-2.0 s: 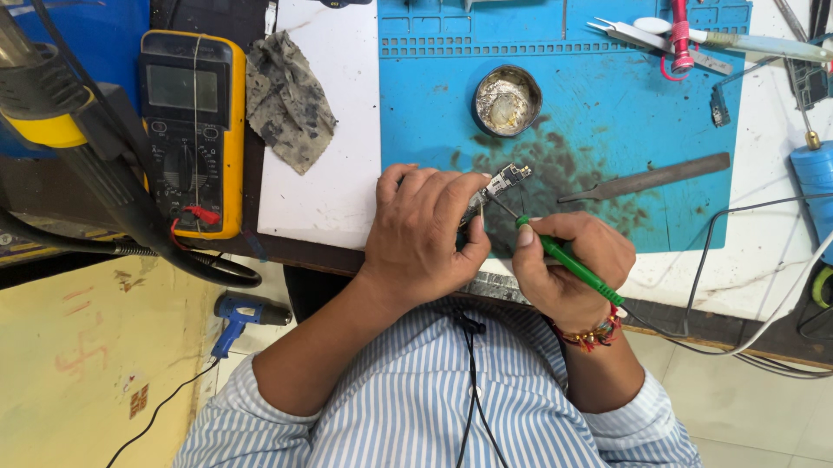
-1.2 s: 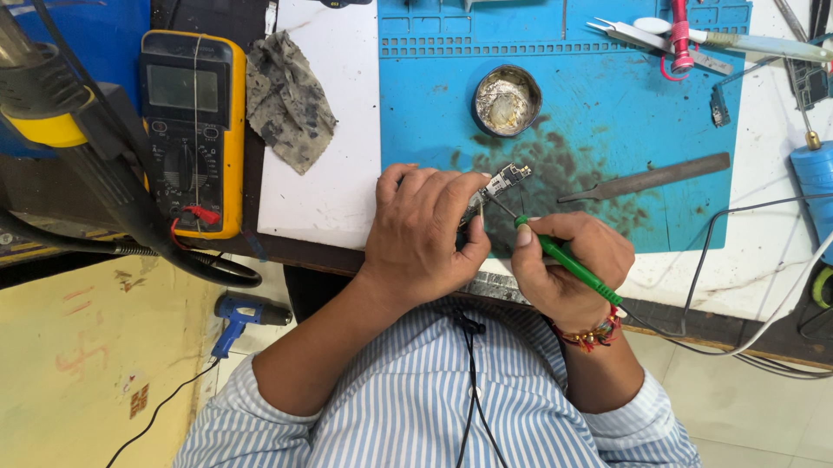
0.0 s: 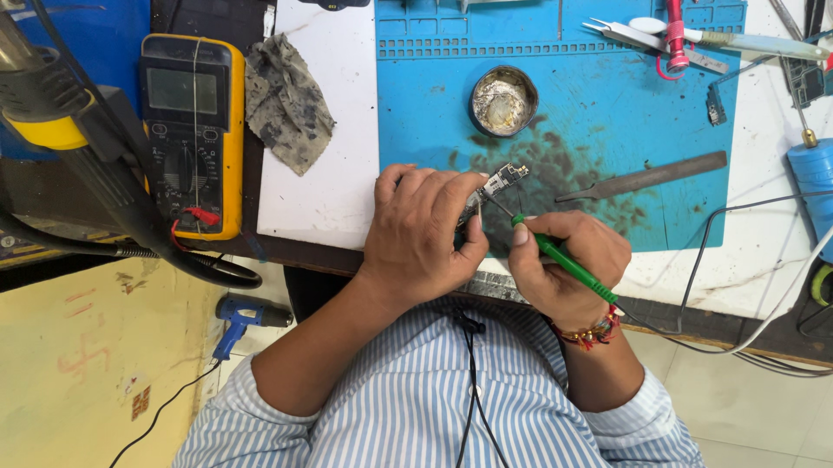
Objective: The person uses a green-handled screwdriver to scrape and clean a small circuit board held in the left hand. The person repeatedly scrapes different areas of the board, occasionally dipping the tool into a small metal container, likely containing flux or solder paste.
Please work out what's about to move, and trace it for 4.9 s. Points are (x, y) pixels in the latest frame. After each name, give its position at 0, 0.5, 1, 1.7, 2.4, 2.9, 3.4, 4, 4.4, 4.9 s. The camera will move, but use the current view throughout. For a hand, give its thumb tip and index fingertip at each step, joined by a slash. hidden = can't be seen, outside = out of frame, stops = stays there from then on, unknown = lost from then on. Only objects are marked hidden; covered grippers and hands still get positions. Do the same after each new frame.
green-handled soldering tool: (554, 254) (559, 252) (601, 236) (573, 237) (571, 237) (571, 236) (570, 242) (568, 243) (569, 243) (596, 243)
right hand: (523, 224)/(534, 225) (529, 223)/(540, 225) (574, 220)/(580, 209) (542, 215)/(551, 217) (541, 215)/(550, 217) (541, 216)/(550, 218) (540, 217)/(549, 219) (537, 219)/(544, 220) (539, 219)/(545, 218) (567, 219)/(571, 209)

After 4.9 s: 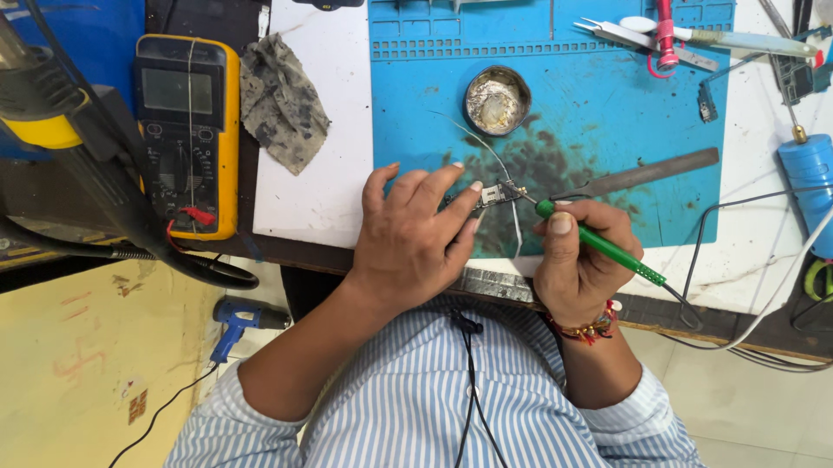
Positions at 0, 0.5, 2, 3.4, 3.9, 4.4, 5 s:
green-handled soldering tool: (592, 238) (564, 178) (571, 247) (548, 248) (553, 249) (557, 247) (558, 244)
left hand: (473, 226)/(476, 184) (472, 242)/(471, 197) (470, 231)/(457, 192) stops
right hand: (562, 213)/(567, 204) (512, 188)/(554, 143) (536, 217)/(547, 219) (513, 225)/(525, 222) (519, 224)/(530, 222) (522, 218)/(534, 218) (524, 215)/(536, 214)

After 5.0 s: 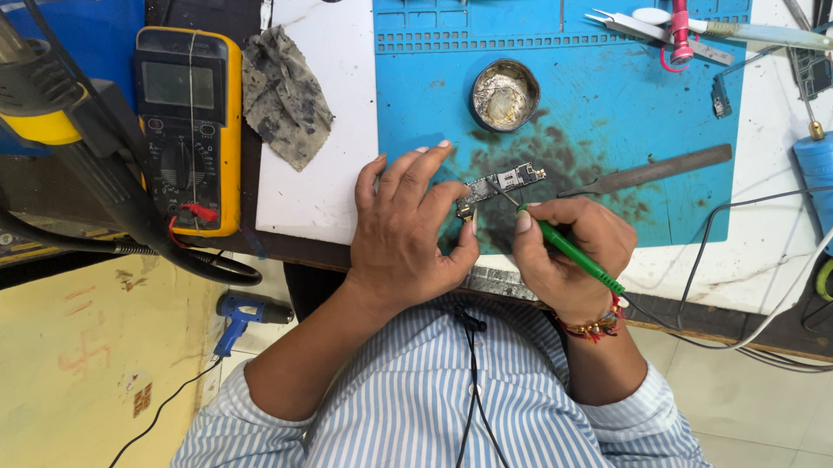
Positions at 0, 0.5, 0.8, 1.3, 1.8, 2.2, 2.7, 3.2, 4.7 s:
green-handled soldering tool: (560, 242) (576, 243) (574, 242) (572, 244) (401, 277) (419, 267) (473, 257) (562, 272) (596, 252)
small circuit board: (497, 185) (498, 183) (498, 183) (499, 184) (339, 240) (356, 223) (411, 203) (502, 202) (488, 200)
left hand: (468, 228)/(458, 190) (469, 228)/(457, 191) (470, 228)/(459, 193) (472, 228)/(460, 193) (325, 285)/(305, 262) (336, 270)/(320, 246) (389, 248)/(375, 217) (465, 242)/(461, 208) (471, 231)/(469, 199)
right hand: (526, 211)/(538, 211) (543, 210)/(555, 214) (540, 211)/(552, 216) (539, 214)/(550, 218) (376, 268)/(385, 265) (393, 257)/(402, 253) (447, 243)/(457, 240) (533, 241)/(544, 245) (565, 225)/(567, 217)

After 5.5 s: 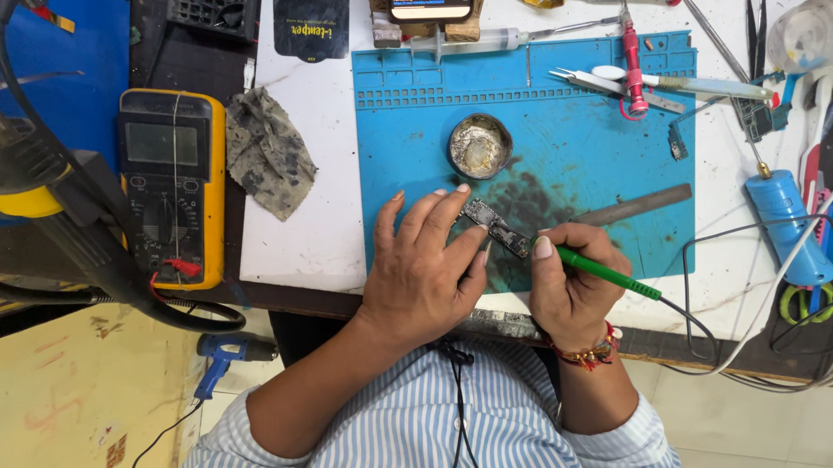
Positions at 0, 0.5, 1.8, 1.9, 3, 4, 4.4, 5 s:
green-handled soldering tool: (582, 263) (576, 259) (574, 248) (554, 246) (589, 242) (557, 258) stops
small circuit board: (495, 226) (491, 226) (488, 220) (485, 219) (476, 216) (470, 216) stops
left hand: (482, 257)/(479, 230) (479, 255)/(475, 229) (473, 255)/(469, 229) (470, 254)/(469, 224) (453, 251)/(469, 199) (461, 245)/(461, 203) (463, 246)/(455, 215) (461, 246)/(453, 214)
right hand: (546, 237)/(551, 235) (541, 233)/(545, 234) (544, 221)/(551, 200) (528, 219)/(536, 197) (568, 230)/(578, 216) (527, 238)/(533, 240) stops

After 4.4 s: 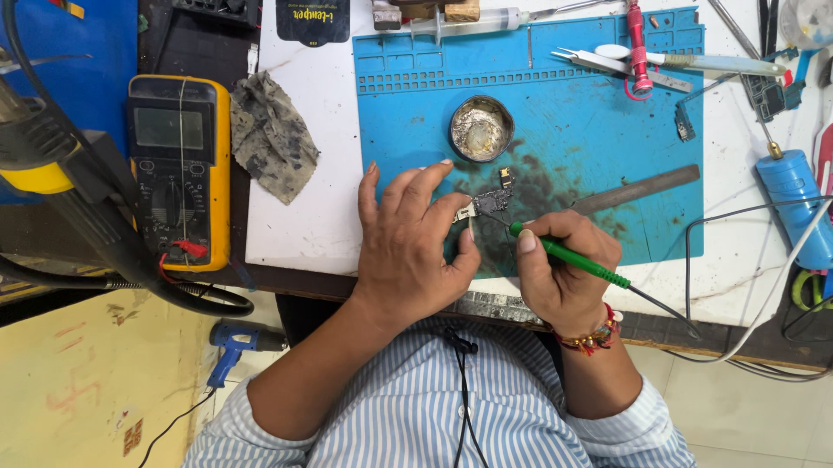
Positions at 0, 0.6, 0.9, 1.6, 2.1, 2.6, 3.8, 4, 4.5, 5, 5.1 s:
green-handled soldering tool: (557, 251) (558, 250) (577, 211) (568, 183) (561, 263) (552, 260) stops
right hand: (528, 229)/(533, 233) (531, 227)/(535, 229) (548, 190)/(556, 188) (538, 164)/(546, 164) (535, 239)/(545, 235) (524, 236)/(533, 233) stops

